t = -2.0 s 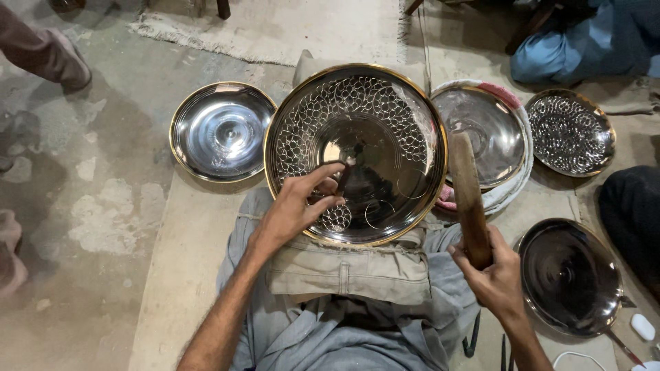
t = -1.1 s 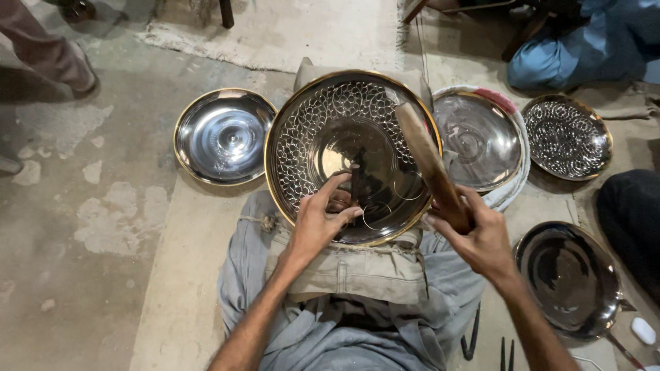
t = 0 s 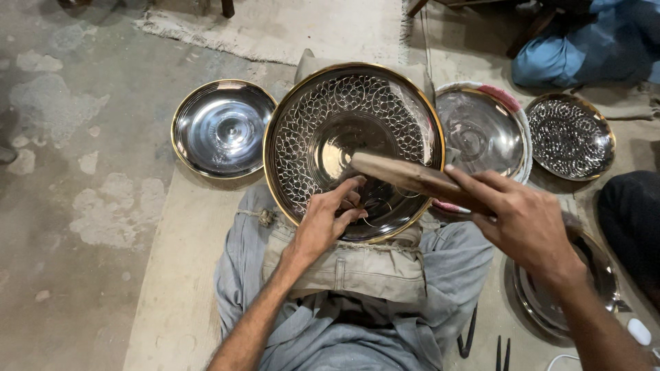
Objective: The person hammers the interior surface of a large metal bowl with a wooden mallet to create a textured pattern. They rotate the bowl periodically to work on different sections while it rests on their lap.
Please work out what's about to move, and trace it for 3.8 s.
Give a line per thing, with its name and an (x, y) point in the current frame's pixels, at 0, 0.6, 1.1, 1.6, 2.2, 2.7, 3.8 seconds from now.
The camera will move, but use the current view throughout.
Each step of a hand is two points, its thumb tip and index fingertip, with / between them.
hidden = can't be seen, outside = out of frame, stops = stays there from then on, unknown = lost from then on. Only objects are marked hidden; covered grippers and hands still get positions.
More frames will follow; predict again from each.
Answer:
wooden mallet stick: (449, 188) (454, 171) (455, 172) (442, 168) (447, 150) (449, 151) (438, 147)
small metal chisel: (365, 194) (371, 195) (375, 197) (361, 192) (341, 190) stops
left hand: (364, 213)/(365, 180) (368, 215)/(372, 180) (367, 217)/(373, 183) (361, 213)/(356, 179) (352, 213)/(336, 181) (348, 206)/(335, 177) (351, 212)/(333, 181)
right hand: (467, 219)/(451, 173) (469, 214)/(470, 159) (470, 220)/(473, 167) (464, 202)/(449, 157) (446, 154)/(409, 134) (445, 156)/(412, 138) (440, 149)/(395, 131)

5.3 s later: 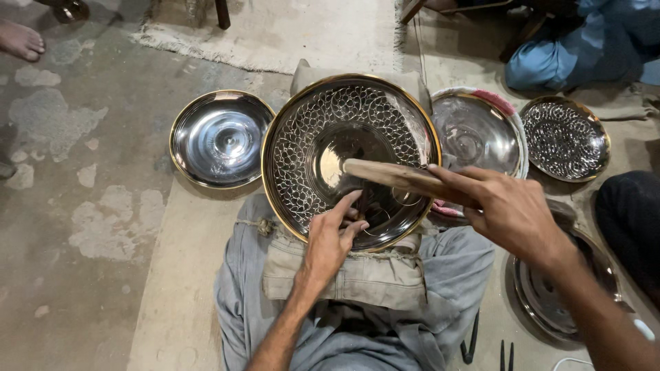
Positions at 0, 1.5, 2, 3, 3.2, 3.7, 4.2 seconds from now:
wooden mallet stick: (449, 189) (477, 237) (430, 159) (436, 236) (543, 268) (491, 223) (473, 245)
small metal chisel: (364, 204) (353, 195) (331, 194) (337, 188) (362, 193) (393, 214) (401, 230)
left hand: (363, 223)/(359, 191) (349, 217)/(354, 181) (334, 218)/(327, 180) (340, 209)/(333, 174) (361, 218)/(361, 180) (377, 230)/(397, 203) (373, 235)/(410, 221)
right hand: (469, 210)/(437, 167) (451, 253)/(463, 239) (421, 200)/(436, 178) (426, 270)/(422, 251) (436, 260)/(456, 254) (467, 265)/(488, 245) (470, 278)/(497, 246)

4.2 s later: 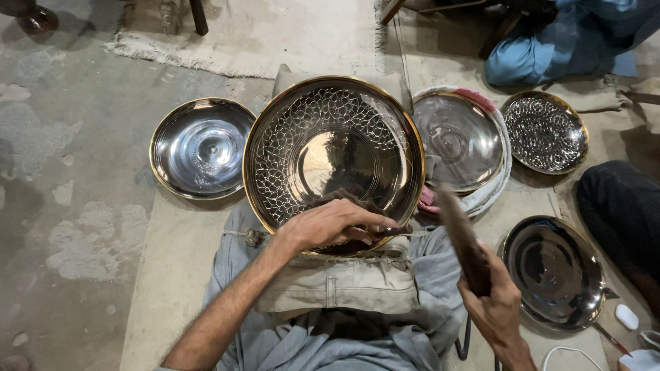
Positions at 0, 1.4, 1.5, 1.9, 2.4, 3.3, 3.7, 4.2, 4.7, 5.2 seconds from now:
wooden mallet stick: (463, 242) (446, 228) (453, 221) (432, 180) (407, 146) (460, 189) (467, 204) (461, 241) (467, 239) (485, 271)
small metal chisel: (392, 231) (379, 218) (367, 207) (342, 201) (339, 201) (362, 206) (376, 216) (383, 212) (387, 224) (394, 239)
left hand: (364, 237)/(400, 222) (368, 235)/(381, 205) (362, 226)/(366, 193) (352, 221)/(338, 190) (348, 221)/(335, 190) (362, 227)/(356, 193) (366, 233)/(378, 201) (370, 234)/(383, 201) (369, 240)/(393, 212) (372, 246)/(399, 228)
right hand: (462, 275)/(486, 241) (471, 267)/(467, 219) (467, 258)/(471, 212) (465, 215)/(449, 167) (429, 171)/(403, 143) (470, 206)/(441, 167) (473, 256)/(468, 207) (476, 280)/(478, 232) (471, 282)/(486, 234) (469, 291)/(498, 254)

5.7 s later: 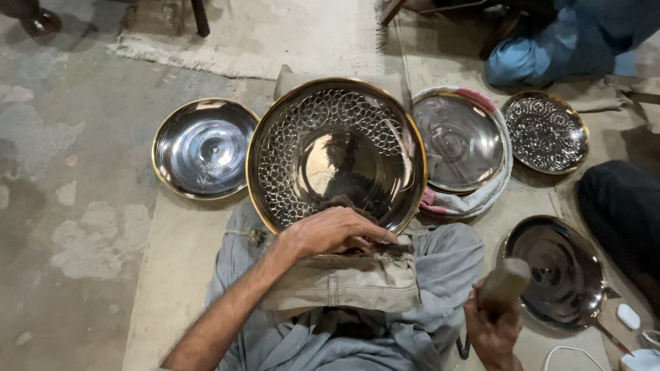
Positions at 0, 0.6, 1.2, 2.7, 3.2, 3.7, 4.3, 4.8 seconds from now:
wooden mallet stick: (500, 292) (467, 264) (487, 261) (444, 245) (448, 196) (453, 164) (428, 151) (474, 229)
small metal chisel: (392, 245) (397, 236) (396, 237) (383, 222) (344, 201) (343, 203) (362, 207) (379, 217)
left hand: (356, 242)/(397, 235) (370, 241)/(402, 224) (371, 241)/(400, 225) (367, 239)/(385, 211) (356, 222)/(341, 194) (353, 224)/(338, 193) (362, 226)/(358, 193) (370, 236)/(380, 203)
right hand: (466, 296)/(488, 266) (470, 296)/(490, 258) (466, 290)/(481, 255) (464, 282)/(472, 235) (475, 237)/(470, 190) (451, 176)/(416, 147) (461, 200)/(438, 159) (469, 252)/(469, 207)

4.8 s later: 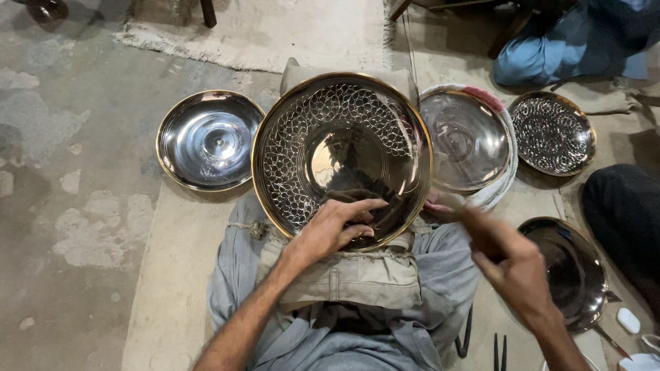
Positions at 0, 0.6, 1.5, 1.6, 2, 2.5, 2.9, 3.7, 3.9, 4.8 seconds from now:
wooden mallet stick: (476, 229) (471, 236) (477, 243) (452, 235) (474, 197) (437, 198) (435, 161) (441, 169) (451, 183) (443, 226)
small metal chisel: (382, 214) (389, 216) (390, 220) (388, 217) (377, 206) (349, 192) (338, 194) (347, 195) (357, 197) (381, 213)
left hand: (372, 233)/(383, 200) (365, 230)/(390, 202) (368, 233)/(390, 211) (369, 229)/(389, 206) (361, 223)/(374, 194) (354, 211)/(349, 183) (352, 213)/(334, 185) (355, 214)/(344, 183) (358, 218)/(353, 184) (366, 231)/(385, 198)
right hand: (470, 251)/(472, 206) (476, 272)/(486, 230) (465, 261)/(489, 230) (465, 259)/(476, 224) (469, 232)/(481, 192) (473, 232)/(456, 185) (453, 183)/(438, 142) (439, 182)/(415, 149) (458, 198)/(435, 162) (459, 256)/(469, 215)

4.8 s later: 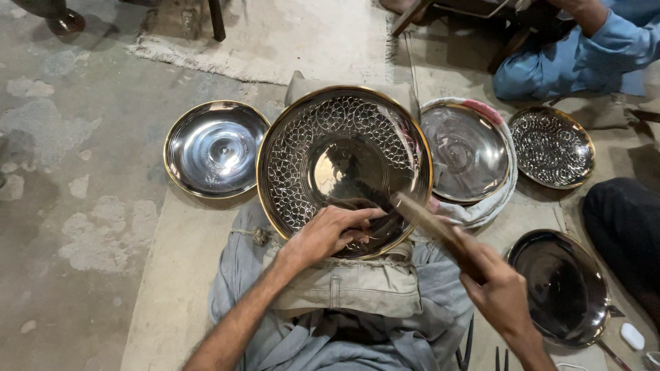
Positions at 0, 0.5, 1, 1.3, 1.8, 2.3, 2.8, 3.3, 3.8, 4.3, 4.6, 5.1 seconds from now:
wooden mallet stick: (443, 237) (459, 244) (480, 266) (448, 245) (446, 222) (439, 199) (447, 192) (410, 154) (428, 161) (446, 174) (439, 205) (446, 221)
small metal chisel: (383, 223) (386, 215) (392, 231) (393, 228) (381, 218) (367, 210) (343, 205) (342, 205) (354, 201) (362, 204) (368, 208) (378, 217)
left hand: (367, 240)/(386, 208) (369, 234)/(385, 203) (373, 239)/(401, 222) (372, 242)/(399, 222) (366, 233)/(383, 204) (361, 225)/(366, 195) (353, 223)/(340, 190) (354, 221)/(339, 193) (358, 223)/(350, 192) (360, 225)/(362, 194) (363, 229)/(366, 196) (365, 234)/(375, 202)
right hand: (459, 267)/(469, 226) (466, 281)/(476, 240) (466, 281)/(481, 252) (463, 275)/(475, 244) (472, 256)/(470, 215) (472, 230)/(459, 188) (469, 215)/(447, 173) (441, 179)/(417, 147) (460, 208)/(442, 169) (470, 229)/(459, 178) (470, 239)/(457, 188) (465, 255)/(464, 209)

